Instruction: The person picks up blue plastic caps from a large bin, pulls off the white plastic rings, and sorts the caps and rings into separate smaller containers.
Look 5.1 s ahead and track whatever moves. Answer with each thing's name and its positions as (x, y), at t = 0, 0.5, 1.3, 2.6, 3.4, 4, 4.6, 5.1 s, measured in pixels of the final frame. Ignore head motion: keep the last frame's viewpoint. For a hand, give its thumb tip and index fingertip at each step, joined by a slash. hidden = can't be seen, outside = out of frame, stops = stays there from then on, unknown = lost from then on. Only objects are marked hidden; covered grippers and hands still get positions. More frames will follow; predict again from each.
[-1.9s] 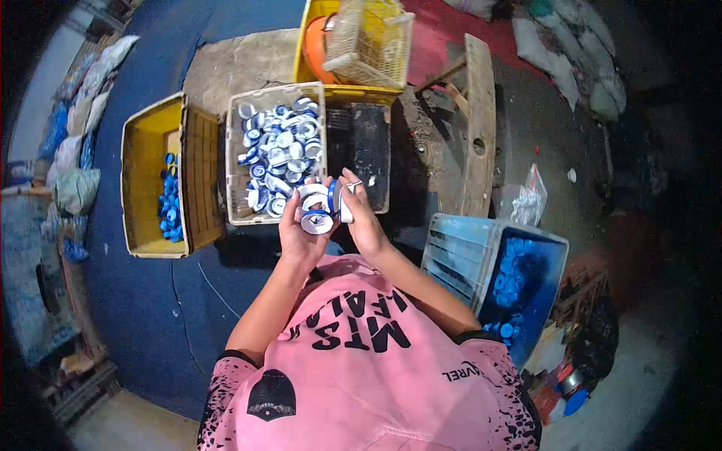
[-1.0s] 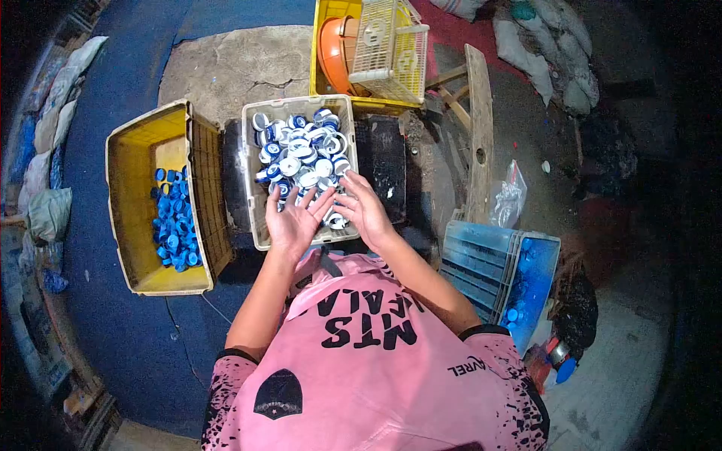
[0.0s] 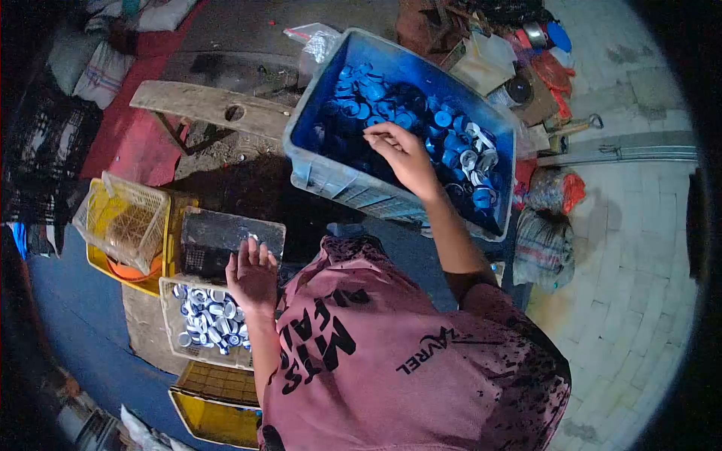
handful of white and navy caps: hidden hidden hidden (372, 119) (352, 133) (336, 148) (308, 181) (305, 185)
left hand: (230, 257)/(244, 241) (297, 184)/(317, 171) (305, 181)/(319, 167) (333, 119)/(356, 114) (326, 121)/(349, 127) (296, 144)/(336, 132) (271, 186)/(312, 167) (271, 186)/(303, 168)
right hand: (369, 141)/(367, 135) (343, 141)/(343, 141) (344, 158)/(340, 143) (410, 128)/(409, 102) (412, 103)/(413, 81) (386, 141)/(372, 110) (320, 136)/(321, 120) (325, 163)/(318, 154)

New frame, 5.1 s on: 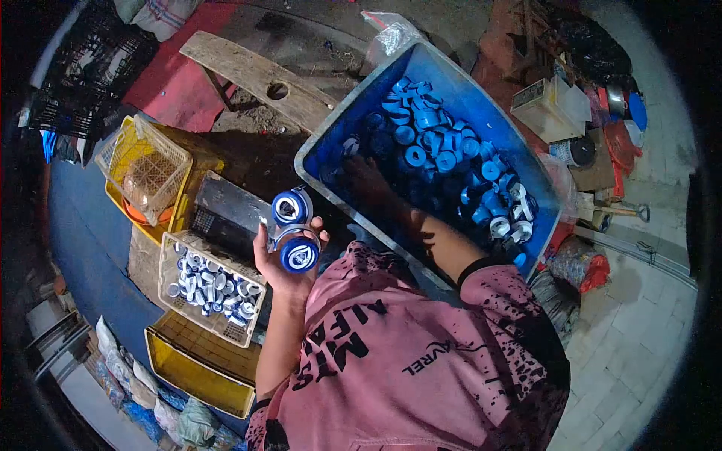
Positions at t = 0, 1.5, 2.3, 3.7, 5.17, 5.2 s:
handful of white and navy caps: (294, 231) (207, 317) (204, 356) hidden hidden hidden
left hand: (257, 225)/(299, 210) (195, 321)/(202, 305) (199, 363)/(201, 353) (273, 158)/(291, 156) (436, 49)/(458, 62) (436, 48)/(458, 62)
right hand: (348, 180)/(343, 169) (195, 295)/(194, 301) (191, 345)/(199, 340) (462, 110)/(462, 106) (496, 128)/(496, 122) (492, 131)/(493, 125)

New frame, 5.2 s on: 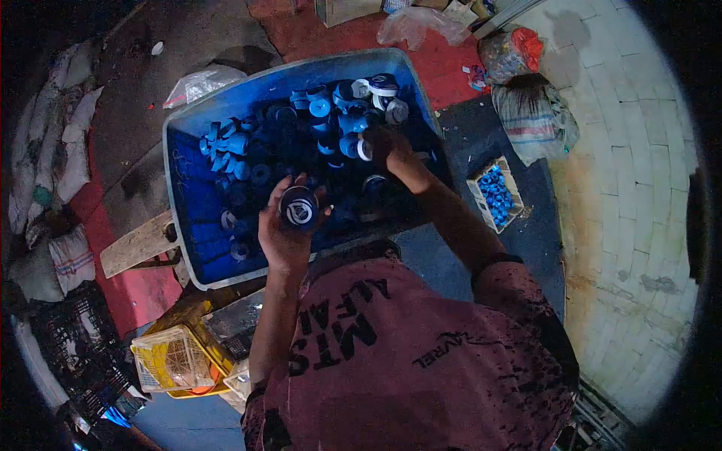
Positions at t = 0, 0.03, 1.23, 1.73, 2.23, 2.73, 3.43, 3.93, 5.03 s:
stack of white and navy caps: (299, 209) (299, 209) (281, 226) (282, 234) (292, 219) (281, 228) (272, 388) (307, 423) hidden
stack of white and navy caps: hidden hidden (388, 137) (379, 142) (330, 182) (322, 182) (264, 368) (291, 411) hidden
left hand: (267, 201)/(289, 179) (266, 201)/(289, 180) (244, 226)/(262, 193) (247, 234)/(262, 203) (256, 220)/(274, 187) (246, 232)/(260, 194) (264, 403)/(248, 381) (305, 432)/(293, 423) (260, 380)/(255, 369)
right hand: (368, 141)/(364, 134) (367, 142)/(364, 135) (393, 149)/(393, 131) (379, 150)/(382, 138) (350, 175)/(336, 162) (346, 182)/(319, 153) (265, 369)/(245, 355) (290, 413)/(281, 404) (281, 310)/(274, 291)

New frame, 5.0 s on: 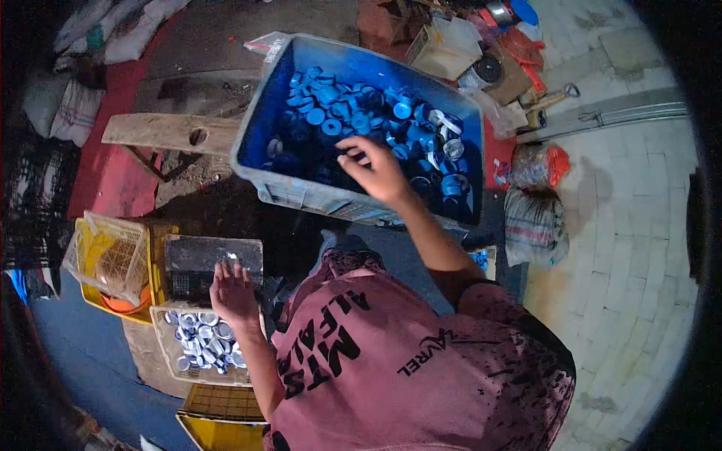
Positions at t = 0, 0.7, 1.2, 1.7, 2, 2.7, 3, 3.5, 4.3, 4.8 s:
handful of blue caps: hidden hidden hidden hidden (348, 128) (369, 112) (376, 107) (362, 110) (296, 211) (265, 447)
left hand: (214, 280)/(219, 262) (327, 140)/(328, 131) (324, 137)/(326, 129) (321, 140)/(323, 131) (316, 138)/(323, 132) (349, 101)/(341, 106) (359, 92)/(357, 84) (337, 100)/(338, 87) (269, 231)/(253, 191) outside/(242, 446)
right hand: (339, 162)/(342, 148) (331, 128)/(336, 96) (339, 130)/(328, 120) (337, 142)/(327, 127) (351, 140)/(343, 121) (377, 124)/(375, 109) (384, 131)/(380, 109) (380, 131)/(372, 112) (318, 196)/(299, 170) (259, 441)/(247, 437)

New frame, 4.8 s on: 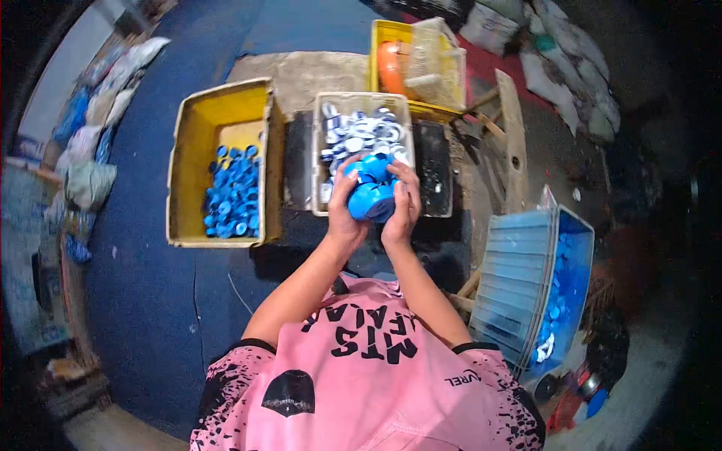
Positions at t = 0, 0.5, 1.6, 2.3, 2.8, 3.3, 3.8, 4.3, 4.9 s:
handful of blue caps: (371, 187) (209, 196) hidden hidden hidden hidden hidden hidden hidden
handful of blue caps: hidden hidden hidden hidden (560, 244) (553, 247) (547, 250) (595, 269) (593, 268)
left hand: (353, 173)/(361, 156) (183, 200)/(199, 185) (385, 207)/(392, 212) (566, 247)/(566, 252) (578, 252)/(574, 253) (581, 254)/(579, 256) (580, 242)/(577, 245) (595, 244)/(589, 253) (598, 249)/(594, 256)
right hand: (399, 185)/(390, 169) (216, 162)/(221, 169) (489, 262)/(487, 256) (572, 280)/(577, 279) (554, 246)/(565, 241) (545, 244)/(555, 244) (539, 251)/(553, 252) (596, 273)/(595, 268) (592, 270)/(593, 266)

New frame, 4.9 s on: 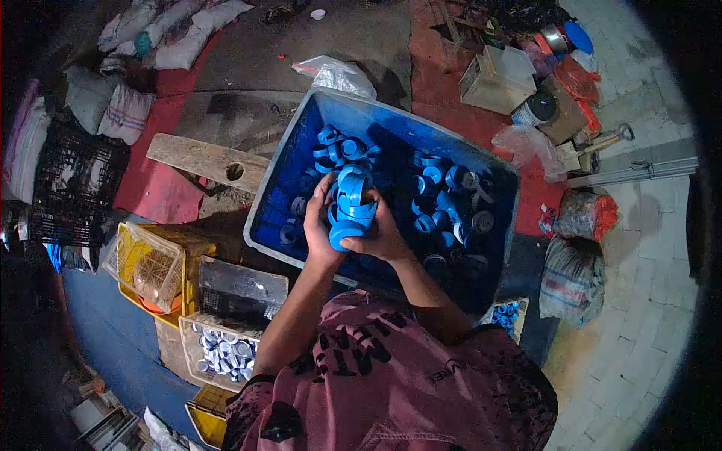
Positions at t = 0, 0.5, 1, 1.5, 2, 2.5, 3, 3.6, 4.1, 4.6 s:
handful of blue caps: (351, 206) (347, 206) (343, 213) (296, 268) (245, 398) outside outside hidden hidden hidden
left hand: (314, 189)/(336, 174) (313, 199)/(338, 173) (311, 207)/(337, 188) (263, 272)/(284, 242) (233, 404)/(232, 387) outside outside outside outside (273, 433)/(277, 430)
right hand: (345, 244)/(351, 194) (337, 234)/(348, 201) (341, 233)/(349, 202) (308, 279)/(297, 229) (242, 402)/(220, 380) outside outside outside outside (302, 424)/(302, 418)

